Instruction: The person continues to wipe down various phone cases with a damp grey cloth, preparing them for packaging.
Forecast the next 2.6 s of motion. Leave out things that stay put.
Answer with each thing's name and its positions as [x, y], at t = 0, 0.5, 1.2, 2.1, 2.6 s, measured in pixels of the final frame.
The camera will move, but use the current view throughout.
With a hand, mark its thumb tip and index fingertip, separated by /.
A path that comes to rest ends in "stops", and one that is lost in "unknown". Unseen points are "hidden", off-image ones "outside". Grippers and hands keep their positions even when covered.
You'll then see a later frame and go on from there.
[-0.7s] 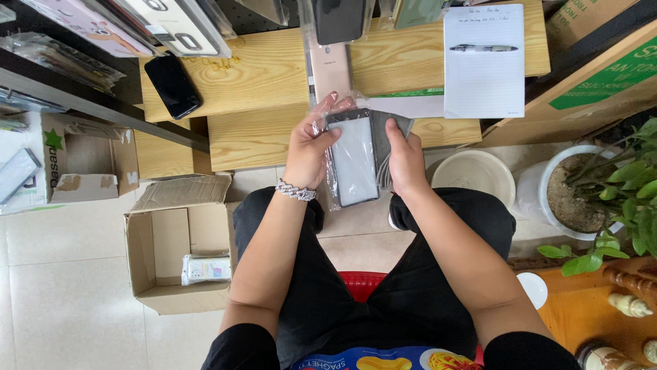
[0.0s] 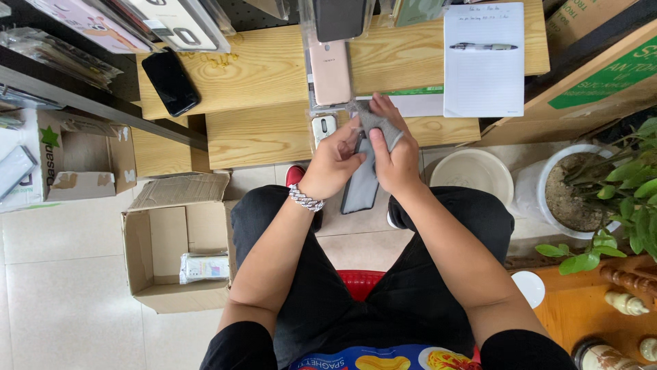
floral phone case in clear plastic sleeve: [362, 173] [345, 142] [320, 111] [385, 170] [346, 125]
grey cloth: [381, 134] [382, 143] [341, 156] [401, 107] [415, 105]
left hand: [367, 158]/[371, 120] [333, 127]/[319, 91] [301, 110]/[298, 84] [372, 143]/[394, 130] [345, 124]/[343, 111]
right hand: [373, 134]/[371, 109] [388, 130]/[388, 136] [329, 192]/[323, 155] [407, 115]/[413, 82] [438, 101]/[436, 111]

